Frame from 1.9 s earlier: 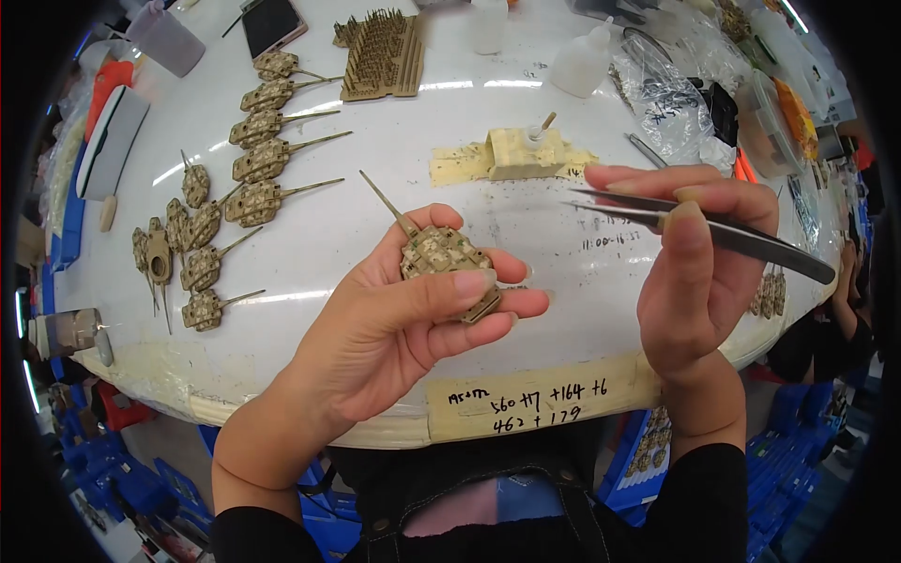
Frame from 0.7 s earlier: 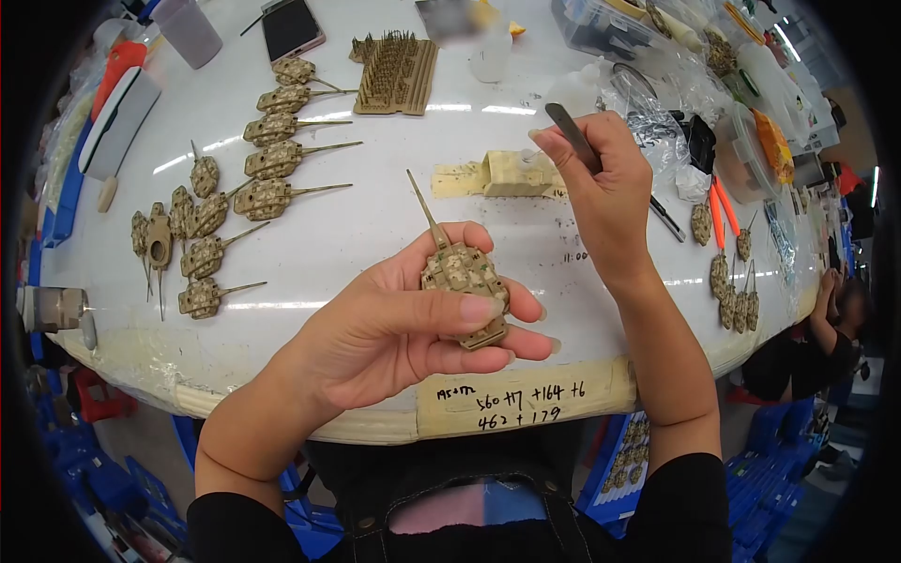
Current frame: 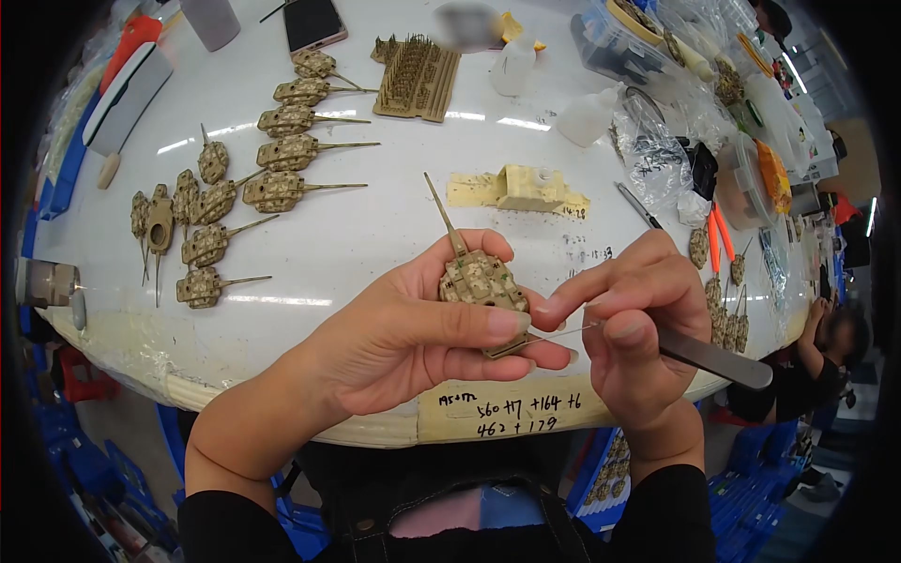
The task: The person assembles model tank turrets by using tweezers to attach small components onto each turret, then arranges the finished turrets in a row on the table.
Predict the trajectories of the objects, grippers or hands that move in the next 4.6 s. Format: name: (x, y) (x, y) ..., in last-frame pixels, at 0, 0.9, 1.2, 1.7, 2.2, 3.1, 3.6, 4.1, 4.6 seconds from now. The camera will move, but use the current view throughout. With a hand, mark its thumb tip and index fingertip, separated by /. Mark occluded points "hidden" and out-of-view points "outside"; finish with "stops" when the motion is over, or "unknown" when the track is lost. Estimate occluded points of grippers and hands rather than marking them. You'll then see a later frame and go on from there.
camouflage model tank turret: (481, 297) hidden hidden hidden (487, 299) (477, 236) (497, 255) (507, 267) (512, 281)
metal tweezers: (676, 346) (670, 358) (668, 362) (638, 182) (611, 170) (691, 251) (701, 291) (703, 282) (698, 279)
thin glue applicator needle: (570, 331) (567, 332) (566, 332) (572, 171) (556, 166) stops

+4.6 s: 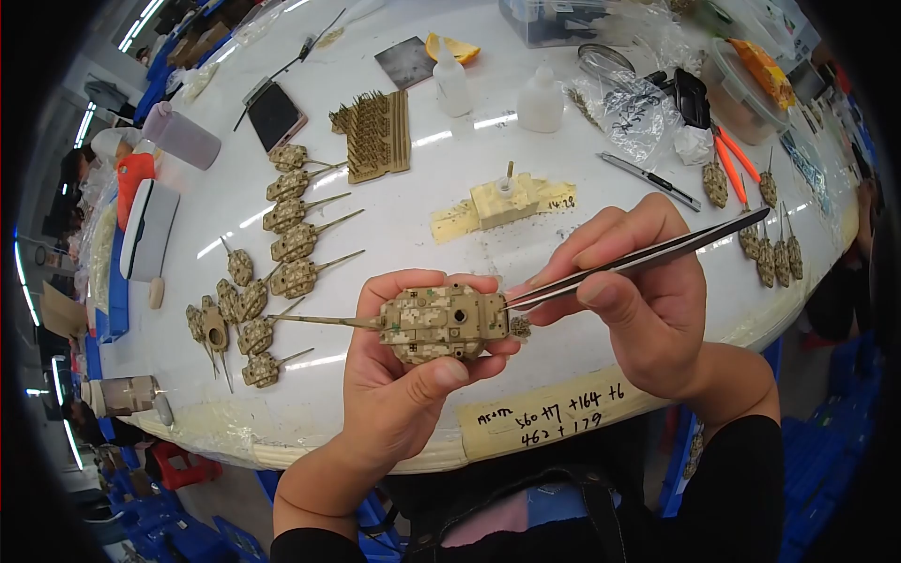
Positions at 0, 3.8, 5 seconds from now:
camouflage model tank turret: (441, 322) (440, 326) (419, 345)
metal tweezers: (641, 259) (650, 268) (630, 223)
left hand: (466, 378)/(425, 267) (464, 383)/(424, 266) (493, 381)/(381, 296)
right hand: (585, 291)/(599, 253) (591, 308)/(606, 261) (562, 216)/(539, 207)

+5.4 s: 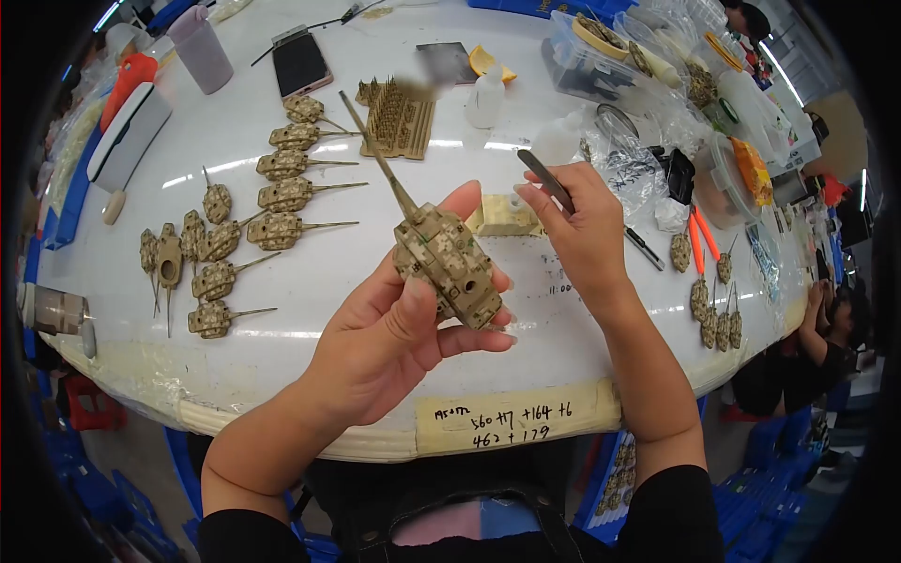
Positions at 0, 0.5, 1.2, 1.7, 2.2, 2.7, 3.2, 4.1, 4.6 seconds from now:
camouflage model tank turret: (445, 262) (465, 286) (477, 300) (477, 299) (471, 292) (465, 285) (444, 272) (354, 221) (329, 254)
metal tweezers: (553, 187) (613, 200) (639, 343) (632, 355) (629, 356) (661, 269) (561, 196) (585, 305) (579, 319)
thin glue applicator needle: (535, 189) (542, 184) (535, 343) (534, 343) (533, 343) hidden hidden (529, 192) (529, 192)
left hand: (426, 267)/(453, 198) (424, 273)/(476, 211) (442, 278)/(489, 232) (444, 277)/(488, 233) unknown
right hand: (530, 191)/(535, 181) (565, 183)/(569, 178) (559, 338)/(567, 319) (539, 346)/(561, 325) (536, 350)/(558, 327) (607, 228)/(603, 230) (532, 194)/(535, 172) (531, 292)/(530, 262) (526, 304)/(525, 281)

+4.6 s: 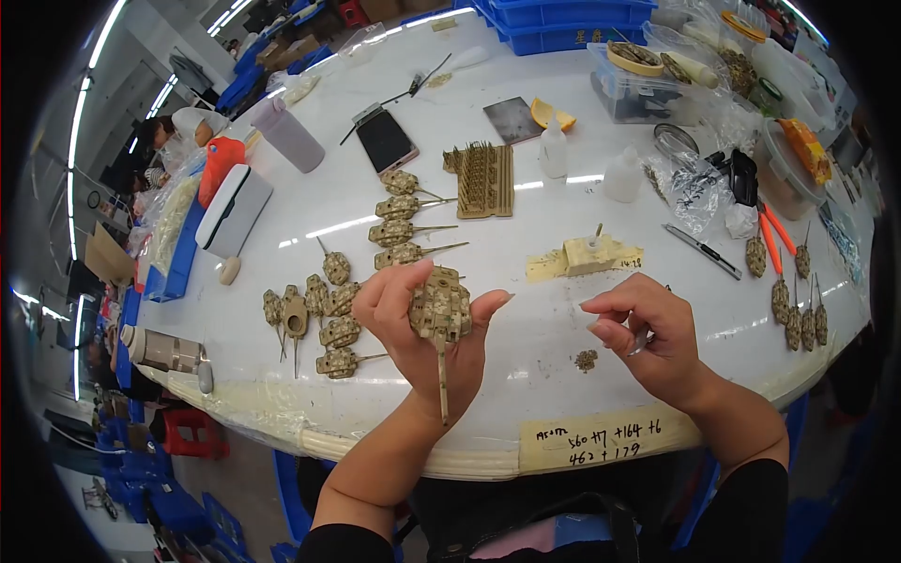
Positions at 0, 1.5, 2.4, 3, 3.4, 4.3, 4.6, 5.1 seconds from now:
camouflage model tank turret: (441, 305) (511, 291) (543, 306) (547, 311) (560, 327) stops
metal tweezers: (641, 338) (667, 291) (655, 303) (654, 320) (624, 367) stops
left hand: (512, 295)/(424, 263) (544, 315)/(510, 253) (508, 284)/(559, 283) (512, 289)/(565, 300) (517, 297)/(574, 319) (513, 300)/(568, 318) (520, 298)/(573, 316) (519, 296)/(572, 313)
right hand: (596, 330)/(593, 311) (610, 316)/(608, 312) (606, 311)/(608, 324) (601, 324)/(599, 304) (580, 363)/(580, 316) (580, 360)/(571, 328) stops

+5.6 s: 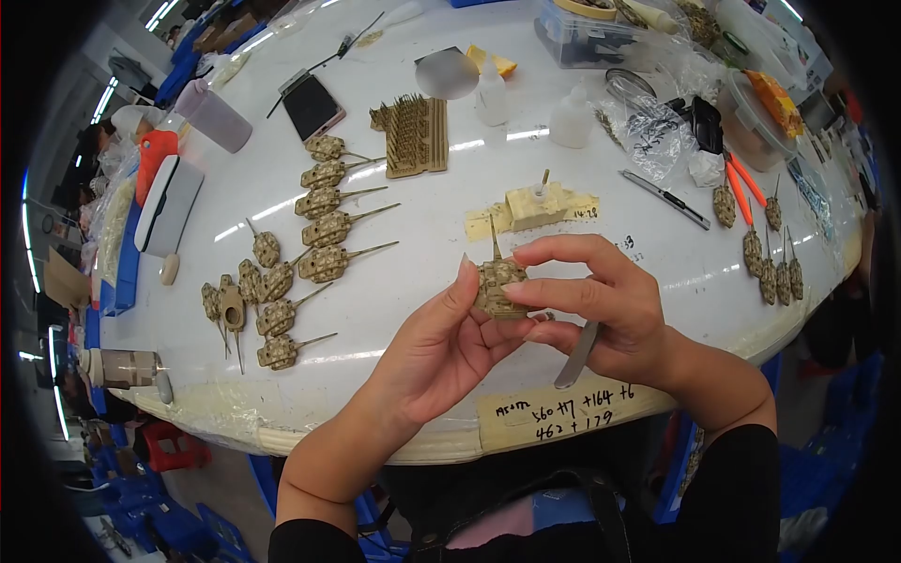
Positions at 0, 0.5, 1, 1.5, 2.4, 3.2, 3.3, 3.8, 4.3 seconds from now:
camouflage model tank turret: (501, 289) (499, 286) (473, 273) (342, 300) (527, 333) (522, 356) (527, 327) (489, 298) (498, 320)
metal tweezers: (583, 346) (582, 346) (580, 346) (581, 336) (584, 275) (624, 261) (644, 259) (643, 273) (664, 348)
left hand: (452, 262)/(516, 273) (460, 260)/(518, 268) (440, 256)/(479, 220) (336, 280)/(342, 275) (485, 315)/(499, 292) (493, 316)/(512, 288) (483, 305)/(502, 264) (496, 347)/(474, 237) (432, 299)/(528, 274)

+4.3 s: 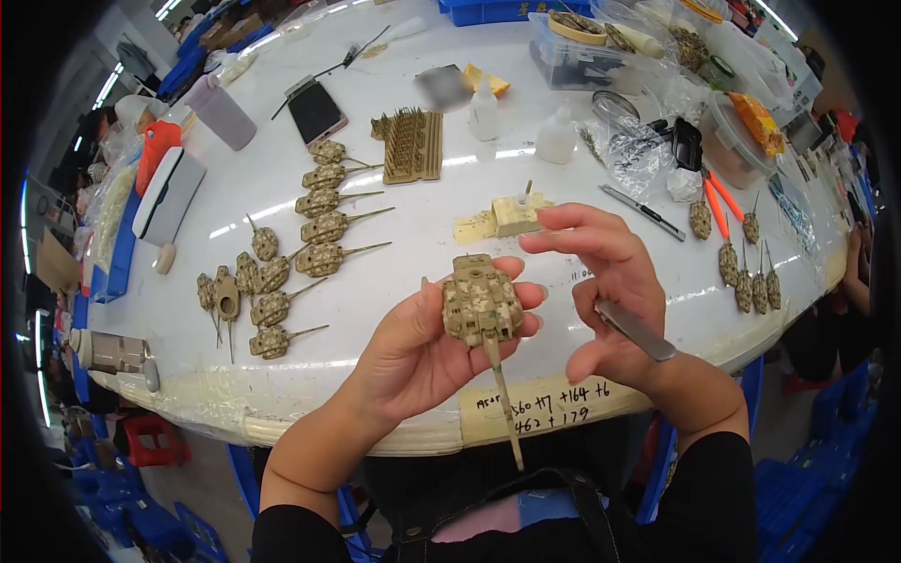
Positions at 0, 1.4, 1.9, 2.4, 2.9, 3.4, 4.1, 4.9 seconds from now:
camouflage model tank turret: (480, 300) hidden (501, 311) (477, 295) (451, 277) (369, 261) (474, 313) (616, 219)
metal tweezers: (624, 321) (569, 300) (570, 303) (571, 304) (572, 293) (617, 265) (569, 334) (644, 272)
right hand: (565, 403)/(558, 226) (528, 359)/(486, 260) (527, 365)/(486, 260) (531, 367)/(489, 251) (554, 343)/(513, 210) (572, 259)/(552, 195) (519, 328)/(514, 239) (602, 279)/(643, 174)

